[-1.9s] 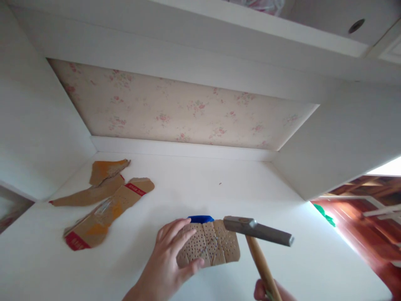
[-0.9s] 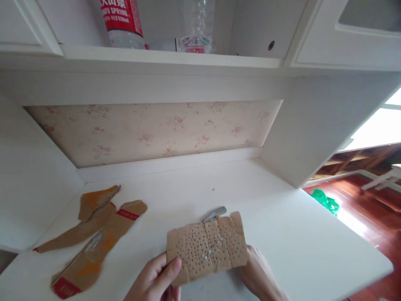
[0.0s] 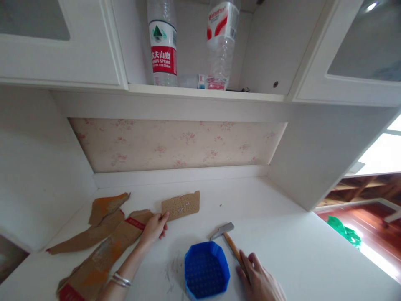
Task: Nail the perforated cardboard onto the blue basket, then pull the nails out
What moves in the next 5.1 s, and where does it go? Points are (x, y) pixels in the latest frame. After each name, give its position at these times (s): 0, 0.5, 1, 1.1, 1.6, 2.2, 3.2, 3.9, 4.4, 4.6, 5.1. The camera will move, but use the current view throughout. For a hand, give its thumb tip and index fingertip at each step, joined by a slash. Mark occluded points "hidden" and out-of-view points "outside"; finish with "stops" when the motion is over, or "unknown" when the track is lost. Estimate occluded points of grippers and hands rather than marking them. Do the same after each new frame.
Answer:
perforated cardboard piece: (181, 206) (180, 208) (179, 208) (180, 209) (180, 208) (180, 208) (191, 207) (192, 217) stops
wooden-handled hammer: (231, 243) (238, 236) stops
left hand: (171, 212)/(166, 223) (169, 220)/(161, 232) (172, 224)/(165, 234) (172, 224)/(165, 233) (173, 225)/(166, 235) (163, 215)/(154, 217) (178, 220)/(175, 218) (181, 223)/(170, 209) (186, 234)/(187, 218) (185, 235)/(190, 222) (187, 235)/(190, 226)
right hand: (243, 265)/(238, 253) (236, 241)/(234, 244) (209, 212)/(207, 215) (206, 214)/(203, 218) (198, 229)/(197, 234) (200, 226)/(197, 229) (204, 220)/(202, 217) (204, 225)/(200, 231) (200, 223)/(197, 231) stops

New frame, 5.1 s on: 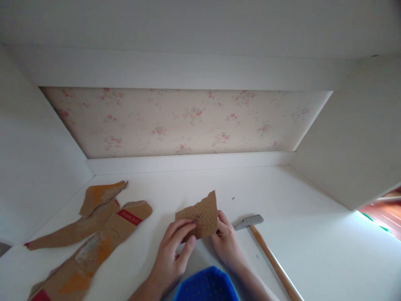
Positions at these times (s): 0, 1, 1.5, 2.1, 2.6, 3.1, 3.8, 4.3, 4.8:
perforated cardboard piece: (197, 217) (192, 223) (191, 221) (190, 217) (192, 218) (192, 217) (198, 208) (199, 205) (204, 201)
small bunch of nails: hidden hidden hidden (185, 220) (187, 220) (186, 218) (169, 212) (171, 212) (173, 209)
left hand: (191, 237)/(194, 225) (187, 224)/(191, 223) (186, 223)/(189, 223) (181, 220)/(186, 220) (182, 222)/(187, 220) (177, 223)/(185, 220) (167, 213)/(169, 211) (168, 215)/(170, 212) (172, 211)/(175, 210)
right hand: (207, 225)/(200, 230) (207, 229)/(202, 234) (199, 234)/(204, 250) (203, 227)/(203, 247) (204, 224)/(202, 247) (205, 223)/(204, 244) (213, 214)/(208, 228) (214, 213)/(209, 226) (220, 211)/(211, 222)

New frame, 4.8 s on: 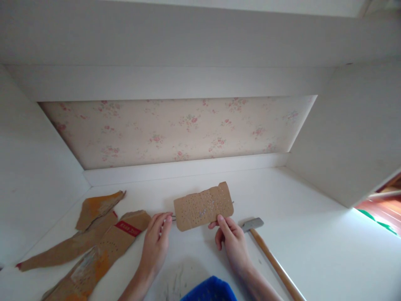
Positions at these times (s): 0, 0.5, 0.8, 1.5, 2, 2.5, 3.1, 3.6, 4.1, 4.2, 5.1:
perforated cardboard piece: (203, 207) (199, 216) (201, 222) (203, 221) (199, 219) (196, 217) (194, 221) (197, 226) (168, 209) (165, 208) (158, 208)
left hand: (172, 220)/(175, 218) (184, 232)/(183, 231) (185, 233)/(185, 232) (190, 237)/(181, 213) (188, 237)/(186, 219) (187, 233)/(182, 215) (190, 240)/(168, 211) (193, 243)/(181, 217) (172, 222)/(173, 221) (169, 220)/(170, 219) (162, 219)/(163, 216)
right hand: (219, 216)/(211, 229) (202, 237)/(201, 236) (205, 236)/(200, 234) (208, 238)/(206, 259) (204, 236)/(207, 257) (205, 232)/(204, 246) (202, 237)/(204, 226) (203, 231)/(202, 237) (205, 228)/(204, 232) (206, 227)/(205, 228) (184, 227)/(187, 231)

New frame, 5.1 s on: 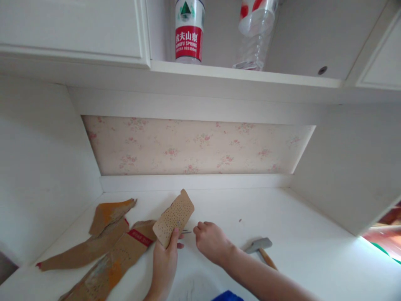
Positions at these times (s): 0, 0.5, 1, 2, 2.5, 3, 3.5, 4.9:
perforated cardboard piece: (174, 218) (168, 216) (170, 217) (200, 226) (201, 228) (196, 225) hidden (175, 218)
left hand: (178, 229)/(176, 227) (173, 226)/(172, 227) (176, 226)/(176, 230) (192, 235)/(187, 235) (193, 236)/(187, 237) (190, 235)/(184, 237) unknown
right hand: (196, 240)/(199, 244) (181, 244)/(182, 245) (181, 242)/(180, 243) (201, 242)/(197, 243) (201, 244)/(194, 249) (198, 239)/(196, 249) (202, 241)/(199, 251) (205, 234)/(203, 236)

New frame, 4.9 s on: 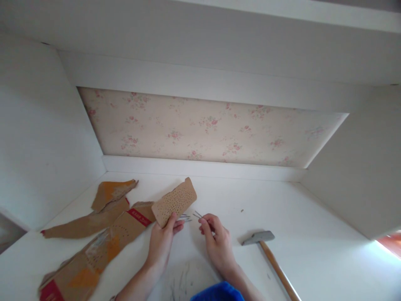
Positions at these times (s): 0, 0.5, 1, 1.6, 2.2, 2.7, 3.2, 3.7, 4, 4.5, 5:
perforated cardboard piece: (174, 202) (172, 202) (176, 202) (186, 205) (189, 207) (189, 208) (191, 208) (197, 215) (198, 215) (195, 212) (198, 214)
small bunch of nails: (198, 216) (201, 215) (194, 222) (186, 232) (187, 232) hidden hidden hidden hidden (195, 233) (195, 233)
left hand: (179, 214)/(178, 215) (176, 213)/(174, 214) (178, 215)/(177, 219) (182, 218)/(181, 229) (182, 220)/(180, 231) (182, 220)/(180, 231) (183, 221)/(181, 227) (187, 226)/(185, 232) (187, 226)/(186, 232) (184, 224)/(183, 233) (188, 224)/(177, 245)
right hand: (204, 221)/(202, 222) (206, 216)/(202, 216) (197, 232)/(185, 229) (197, 233)/(184, 235) (192, 232)/(189, 235) (190, 232)/(186, 233) (197, 225)/(194, 225) unknown

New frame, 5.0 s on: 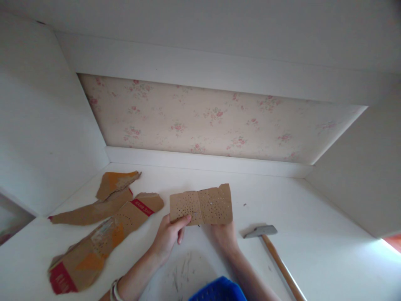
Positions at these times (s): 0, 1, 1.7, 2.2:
left hand: (191, 216)/(180, 235) (188, 212)/(179, 227) (191, 215)/(187, 226) (189, 213)/(183, 227)
right hand: (212, 212)/(208, 207) (228, 200)/(214, 207) (218, 203)/(212, 198) (218, 204)/(222, 192)

